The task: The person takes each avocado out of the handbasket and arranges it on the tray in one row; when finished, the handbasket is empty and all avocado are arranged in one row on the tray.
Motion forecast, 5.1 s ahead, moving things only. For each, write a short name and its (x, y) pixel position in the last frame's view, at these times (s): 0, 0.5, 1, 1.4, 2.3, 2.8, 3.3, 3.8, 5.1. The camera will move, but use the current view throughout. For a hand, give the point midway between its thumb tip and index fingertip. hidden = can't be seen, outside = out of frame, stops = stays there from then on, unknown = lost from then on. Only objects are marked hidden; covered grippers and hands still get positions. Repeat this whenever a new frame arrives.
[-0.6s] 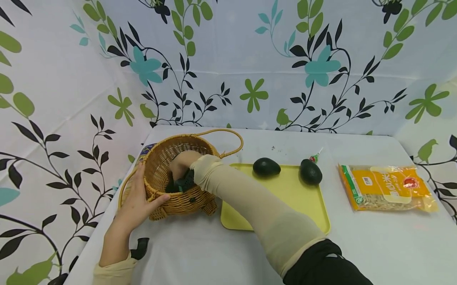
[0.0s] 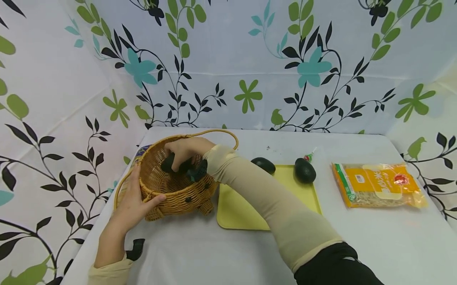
dark green avocado: (171, 163) (188, 133) (227, 115) (246, 120) (245, 132) (244, 135) (245, 137) (245, 142) (260, 168)
dark green avocado: (264, 165) (264, 165) (264, 165) (264, 165) (264, 165) (264, 165) (264, 165) (264, 165) (289, 176)
right hand: (167, 164) (182, 134) (219, 115) (239, 119) (238, 131) (237, 135) (239, 137) (239, 143) (255, 168)

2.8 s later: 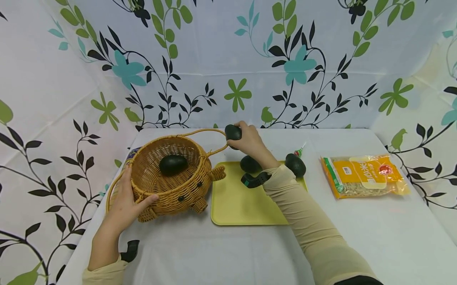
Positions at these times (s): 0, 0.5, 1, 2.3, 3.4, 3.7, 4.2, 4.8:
dark green avocado: (233, 133) (235, 135) (235, 140) (251, 165) (260, 164) (260, 163) (256, 164) (256, 167)
dark green avocado: (251, 165) (251, 165) (251, 165) (278, 171) (285, 170) (285, 170) (280, 171) (280, 171)
right hand: (227, 133) (229, 135) (230, 141) (247, 166) (254, 161) (254, 158) (252, 156) (250, 164)

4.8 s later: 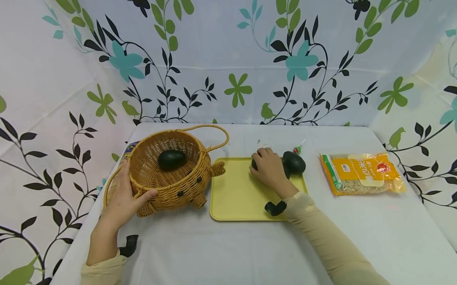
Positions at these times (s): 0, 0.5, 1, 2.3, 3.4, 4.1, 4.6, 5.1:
right hand: (249, 160) (250, 162) (247, 162) (248, 145) (201, 122) (167, 136) (160, 143) (158, 145)

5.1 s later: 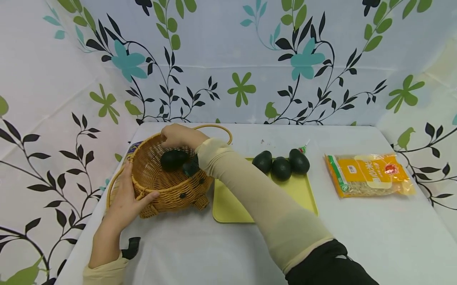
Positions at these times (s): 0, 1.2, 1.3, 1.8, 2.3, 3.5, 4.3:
dark green avocado: (174, 160) (171, 167) (171, 166) (169, 164) (155, 155) (184, 124) (233, 113)
right hand: (160, 146) (168, 166) (168, 167) (168, 164) (153, 155) (180, 124) (228, 113)

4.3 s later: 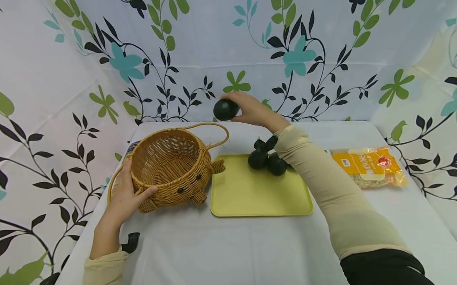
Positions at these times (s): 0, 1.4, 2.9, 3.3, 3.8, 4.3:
dark green avocado: (226, 110) (235, 118) (234, 156) (232, 160) (234, 162) (237, 161)
right hand: (221, 111) (233, 120) (230, 156) (231, 157) (229, 164) (232, 163)

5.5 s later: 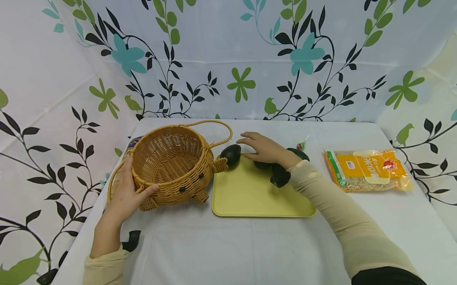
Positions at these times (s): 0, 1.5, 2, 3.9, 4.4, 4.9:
right hand: (237, 149) (231, 136) (197, 151) (196, 153) unknown

